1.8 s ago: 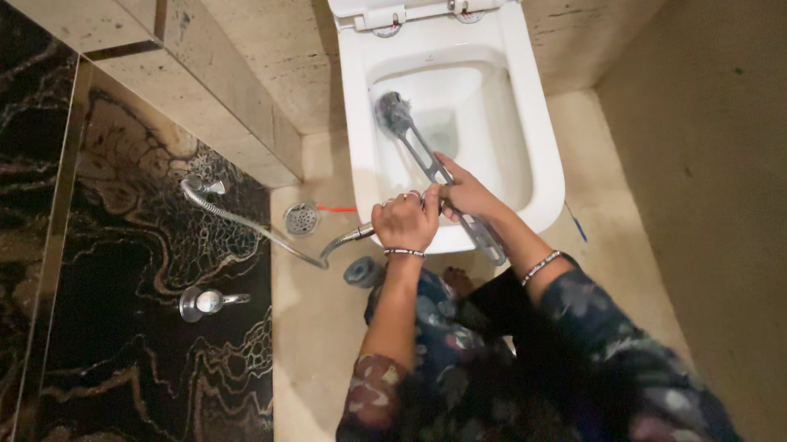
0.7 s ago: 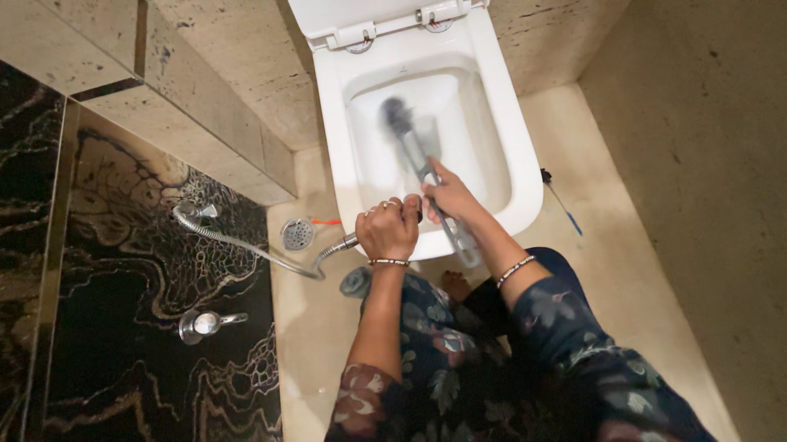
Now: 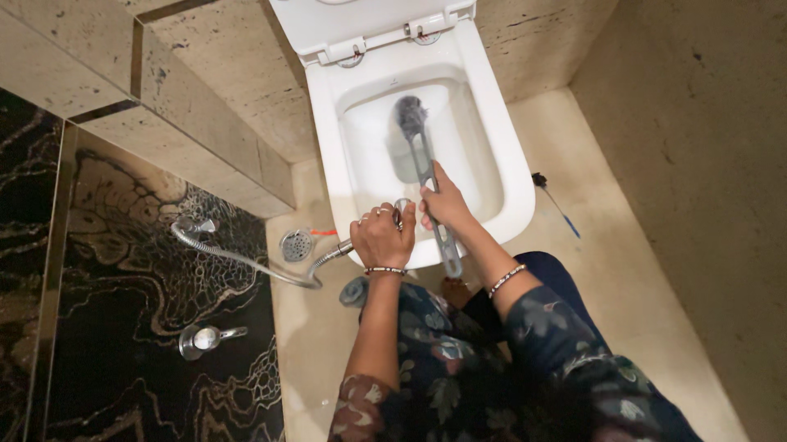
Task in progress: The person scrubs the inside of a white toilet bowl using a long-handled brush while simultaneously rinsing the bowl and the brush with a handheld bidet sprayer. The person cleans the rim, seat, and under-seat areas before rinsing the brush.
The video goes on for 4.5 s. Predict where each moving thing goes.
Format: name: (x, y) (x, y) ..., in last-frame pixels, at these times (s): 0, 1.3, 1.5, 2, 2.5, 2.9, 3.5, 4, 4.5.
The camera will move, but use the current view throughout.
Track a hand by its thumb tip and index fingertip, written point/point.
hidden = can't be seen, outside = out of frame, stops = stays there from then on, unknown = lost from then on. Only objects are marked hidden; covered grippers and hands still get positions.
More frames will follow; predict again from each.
grey long-handled toilet brush: (427, 174) (414, 187) (416, 183) (413, 182) (414, 183) (412, 182) (431, 173) (422, 180) (407, 185)
chrome handheld bidet sprayer: (376, 231) (379, 233) (377, 233) (379, 213) (365, 212) (356, 212) (362, 214) stops
left hand: (410, 204)/(395, 218) (399, 204)/(396, 219) (406, 204)/(395, 222) (411, 212)/(386, 190) (378, 203)/(364, 199) (374, 200)/(354, 198) (382, 202)/(360, 198) stops
right hand: (423, 193)/(432, 164) (418, 199)/(420, 170) (415, 197)/(419, 171) (416, 197)/(418, 175) (415, 195)/(420, 170) (411, 197)/(419, 166) (420, 191)/(437, 161) (415, 196)/(424, 166) (408, 200)/(413, 169)

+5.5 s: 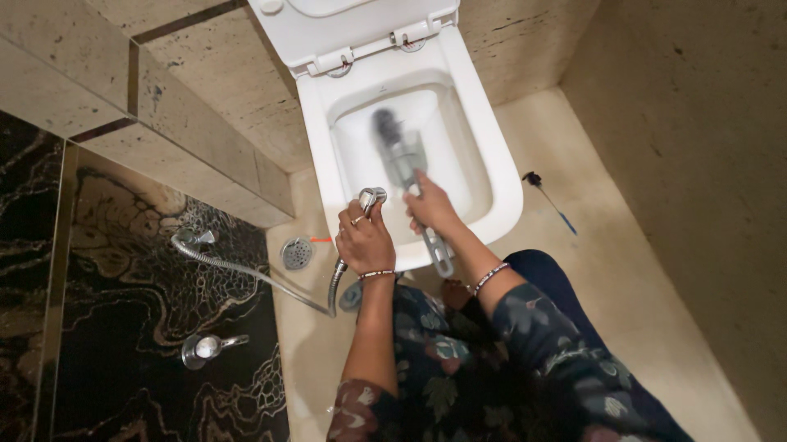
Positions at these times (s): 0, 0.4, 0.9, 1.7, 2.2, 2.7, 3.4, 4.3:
grey long-handled toilet brush: (411, 182) (407, 182) (404, 185) (399, 181) (426, 170) (413, 176) (410, 179) (407, 178)
right hand: (406, 197)/(416, 168) (404, 198)/(412, 169) (401, 199)/(407, 172) (403, 195)/(410, 165) (414, 186)/(428, 158) (410, 191)/(422, 161) (408, 193)/(419, 163) (431, 205)/(405, 173)

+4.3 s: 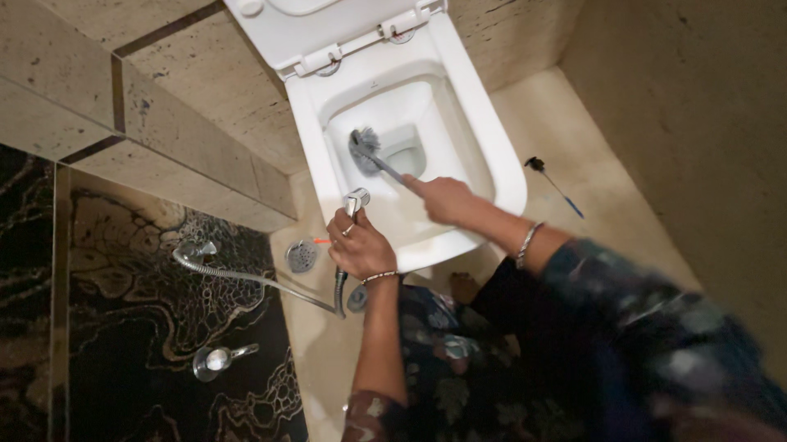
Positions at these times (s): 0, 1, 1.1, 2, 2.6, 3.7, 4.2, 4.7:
grey long-handled toilet brush: (403, 179) (425, 180) (429, 180) (426, 180) (416, 172) (402, 177) (396, 167) (476, 209)
left hand: (361, 211)/(342, 211) (366, 211)/(347, 209) (368, 213)/(349, 208) (372, 210)/(354, 206) (372, 209)/(355, 203) (375, 206)/(357, 201) stops
right hand: (430, 204)/(401, 173) (458, 186)/(426, 170) (468, 187)/(434, 173) (466, 191)/(432, 177) (449, 182)/(418, 165) (445, 197)/(405, 168) (428, 194)/(400, 159) (527, 215)/(468, 206)

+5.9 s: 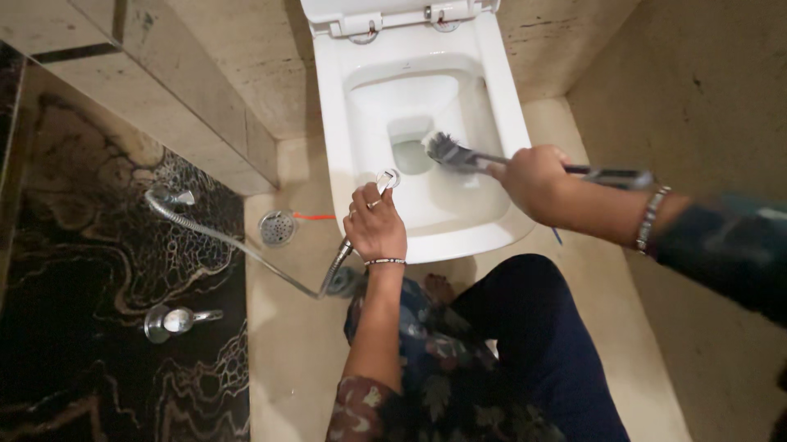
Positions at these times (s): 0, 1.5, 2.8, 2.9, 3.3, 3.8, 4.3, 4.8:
grey long-handled toilet brush: (529, 167) (529, 174) (490, 225) (462, 211) (399, 174) (428, 169) (442, 167) (416, 181)
right hand: (528, 186)/(481, 160) (532, 180)/(490, 147) (478, 227)/(441, 202) (467, 223)/(437, 193) (406, 194)/(402, 167) (422, 182)/(433, 156) (437, 174)/(450, 154) (415, 192)/(419, 164)

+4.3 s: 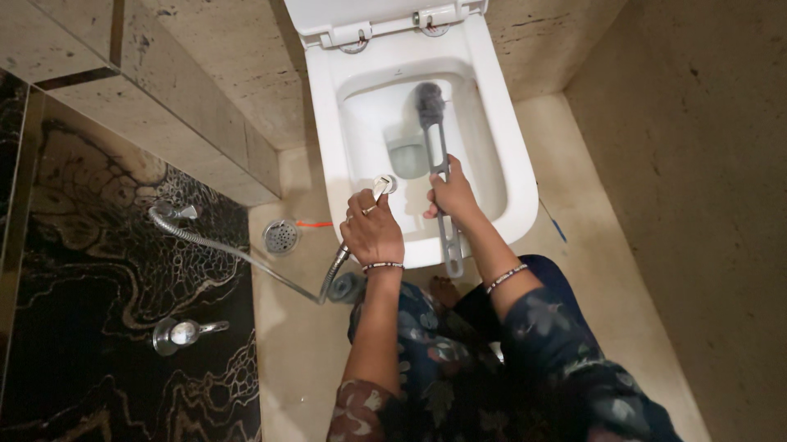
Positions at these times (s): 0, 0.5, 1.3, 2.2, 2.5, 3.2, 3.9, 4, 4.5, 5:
grey long-handled toilet brush: (440, 169) (415, 184) (408, 183) (411, 185) (406, 185) (409, 188) (418, 178) stops
right hand: (435, 176)/(447, 156) (414, 195)/(418, 168) (407, 192)/(408, 170) (405, 194)/(407, 169) (402, 193)/(402, 168) (405, 195)/(400, 172) (450, 203)/(419, 175) (450, 201)/(420, 172) (452, 197)/(420, 166) (442, 199)/(418, 167)

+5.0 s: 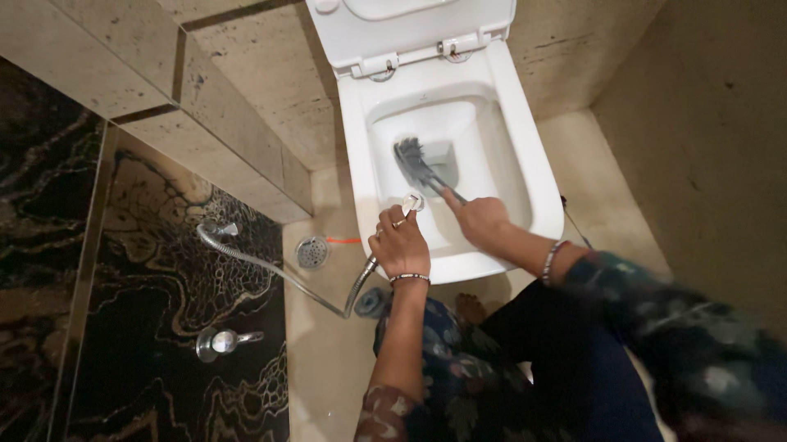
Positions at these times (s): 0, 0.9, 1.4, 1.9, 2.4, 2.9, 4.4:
grey long-handled toilet brush: (445, 193) (442, 198) (459, 177) (450, 183) (452, 185) (448, 186) (446, 191)
chrome handheld bidet sprayer: (398, 222) (399, 206) (399, 210) (399, 213) stops
right hand: (472, 217)/(448, 185) (436, 216)/(431, 201) (445, 182)/(454, 177) (443, 191)/(453, 181) (446, 191)/(455, 182) (440, 191)/(449, 183) (438, 194)/(443, 187)

